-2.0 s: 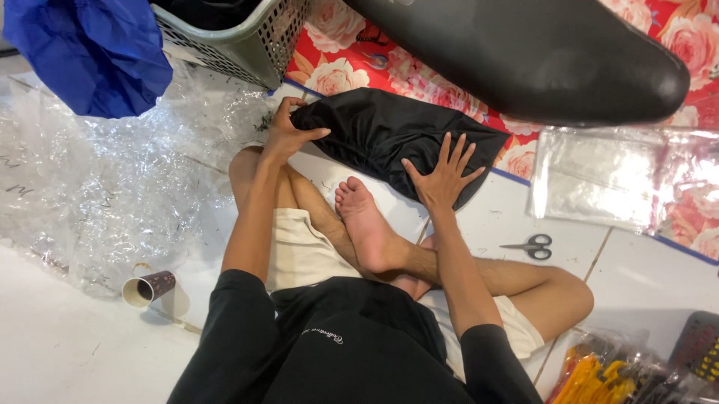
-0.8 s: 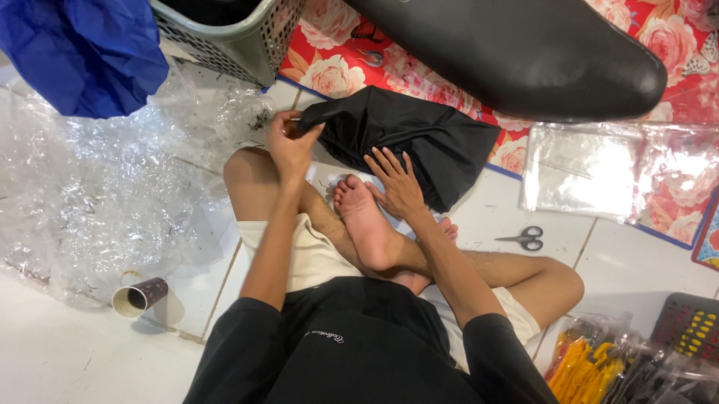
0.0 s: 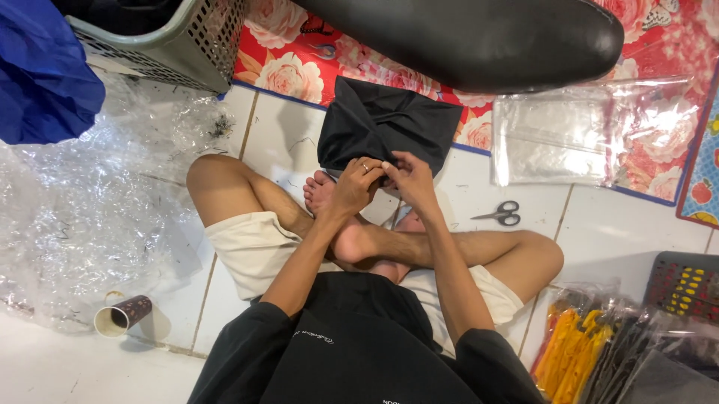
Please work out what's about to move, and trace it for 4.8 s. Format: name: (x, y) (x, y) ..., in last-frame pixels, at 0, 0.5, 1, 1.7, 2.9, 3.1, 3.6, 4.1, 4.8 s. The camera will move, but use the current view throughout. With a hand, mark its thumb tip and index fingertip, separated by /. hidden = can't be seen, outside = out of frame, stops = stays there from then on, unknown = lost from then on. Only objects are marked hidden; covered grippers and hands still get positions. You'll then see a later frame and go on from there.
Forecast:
left hand: (381, 173)/(383, 176) (336, 147)/(320, 137) (387, 164)/(389, 138) (393, 157)/(383, 126) (399, 162)/(386, 122) (401, 166)/(387, 123) (406, 169)/(387, 126) (395, 180)/(395, 179) (381, 169)/(388, 170)
right hand: (382, 166)/(390, 153) (394, 172)/(401, 161) (395, 170)/(401, 159) (352, 93)/(372, 101) (378, 75)/(385, 69) (407, 146)/(410, 139) (405, 186)/(414, 180) (405, 186)/(414, 180) (406, 182)/(410, 169)

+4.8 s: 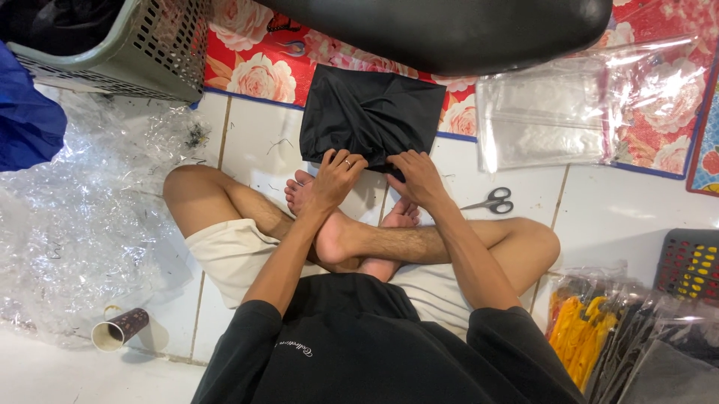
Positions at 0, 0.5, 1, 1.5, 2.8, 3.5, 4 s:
black fabric cover: (372, 117) (375, 118) (377, 118) (373, 128) (356, 161) (358, 152) (356, 150)
left hand: (357, 164)/(364, 164) (358, 161)/(363, 164) (362, 167)/(369, 161) (351, 164)/(356, 159) (314, 182)/(315, 172) (309, 152)/(303, 168) (305, 138)/(304, 156)
right hand: (385, 176)/(388, 161) (379, 183)/(385, 171) (460, 142)/(461, 111) (454, 154)/(454, 107) (399, 198)/(371, 166) (392, 146)/(387, 150) (398, 138)/(400, 160)

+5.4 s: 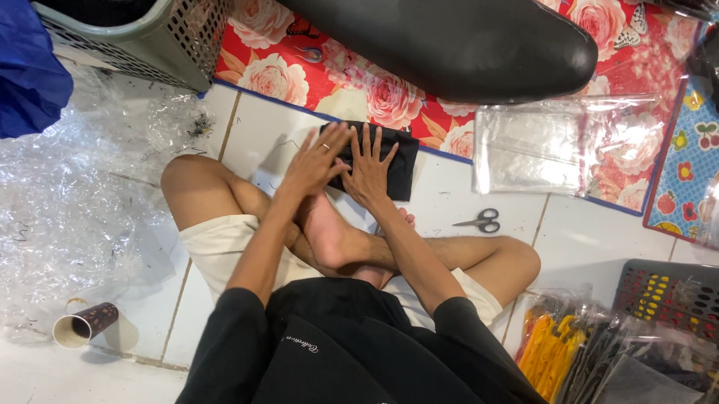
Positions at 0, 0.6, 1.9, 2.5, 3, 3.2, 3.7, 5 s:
black fabric cover: (368, 160) (368, 156) (370, 151) (370, 150) (368, 151) (368, 152) (379, 161) (392, 145)
left hand: (353, 168)/(352, 131) (346, 179)/(339, 128) (346, 182)/(335, 122) (345, 182)/(335, 122) (333, 143)/(320, 107) (331, 133)/(325, 121) (343, 152)/(340, 142) (361, 180)/(358, 183)
right hand: (338, 158)/(351, 127) (382, 152)/(396, 123) (454, 143)/(478, 132) (456, 162)/(472, 149) (405, 168)/(423, 157) (407, 169)/(424, 157) (410, 169)/(427, 157) (364, 136)/(369, 110)

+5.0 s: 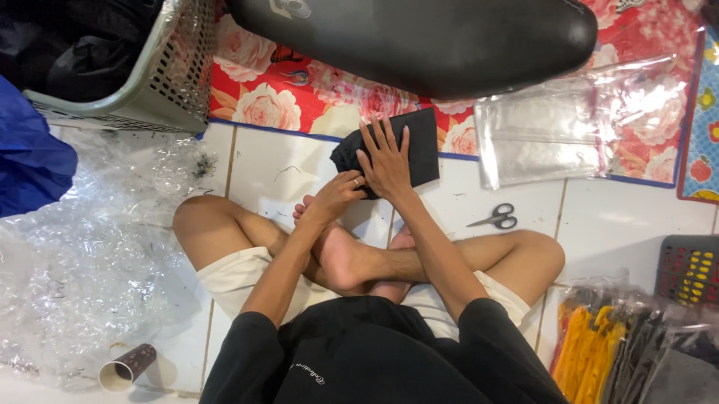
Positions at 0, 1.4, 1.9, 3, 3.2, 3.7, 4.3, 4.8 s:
clear plastic bag: hidden hidden hidden hidden (549, 132) (483, 141) (362, 212) (363, 242)
left hand: (364, 192)/(361, 195) (360, 189)/(350, 142) (361, 192)/(351, 143) (361, 189)/(363, 150) (363, 189)/(365, 150) (355, 181)/(353, 168) (338, 201)/(335, 175) (355, 222)/(372, 201)
right hand: (359, 149)/(359, 122) (427, 111)/(430, 107) (359, 160)/(365, 131) (440, 140)/(456, 112) (519, 151)/(537, 126) (472, 161)/(471, 161) (378, 260)/(376, 262) (402, 250)/(402, 201)

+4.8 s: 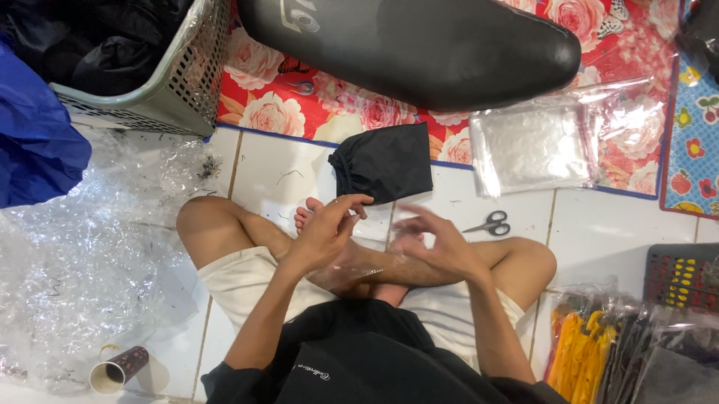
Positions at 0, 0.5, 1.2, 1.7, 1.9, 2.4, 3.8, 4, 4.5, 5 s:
clear plastic bag: (362, 241) (340, 225) (284, 171) (298, 176) (297, 178) (304, 202) (370, 206) (380, 211) (391, 225) (386, 240)
left hand: (355, 222)/(371, 202) (287, 203)/(284, 186) (313, 178)/(297, 166) (323, 202)/(318, 192) (310, 203)/(312, 201) (329, 230)/(329, 216) (373, 271)/(390, 260) (382, 283)/(398, 276) (398, 317)/(420, 318) (388, 328)/(400, 323)
right hand: (399, 249)/(400, 203) (393, 228)/(394, 214) (320, 165)/(329, 162) (337, 180)/(331, 178) (344, 188)/(339, 184) (346, 253)/(352, 222) (371, 233)/(364, 206) (400, 232)/(382, 187) (394, 200)/(385, 177) (421, 203)/(359, 184)

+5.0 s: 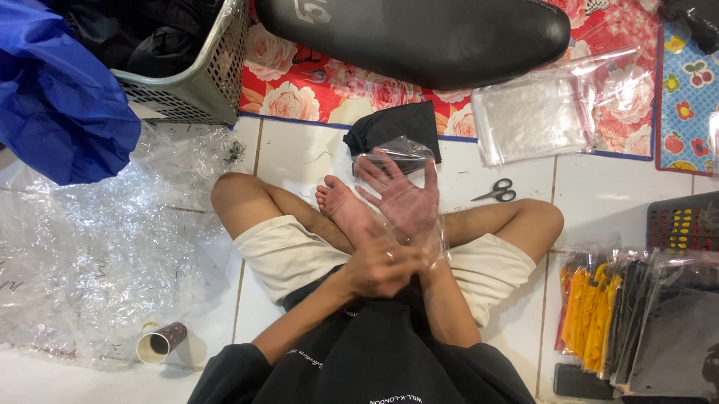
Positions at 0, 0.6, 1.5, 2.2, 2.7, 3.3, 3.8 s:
clear plastic bag: (404, 196) (406, 204) (408, 200) (400, 203) (391, 197) (371, 203) (347, 189)
left hand: (413, 269)/(424, 263) (342, 183)/(336, 180) (340, 194)/(338, 193) (328, 181)/(327, 179) (354, 183)/(358, 180) (342, 180)/(344, 174) (292, 141)/(300, 143)
right hand: (435, 160)/(377, 148) (393, 186)/(402, 151) (428, 179)/(399, 153) (428, 178)/(394, 152) (421, 180)/(388, 152) (402, 179)/(362, 161) (379, 217)/(367, 199)

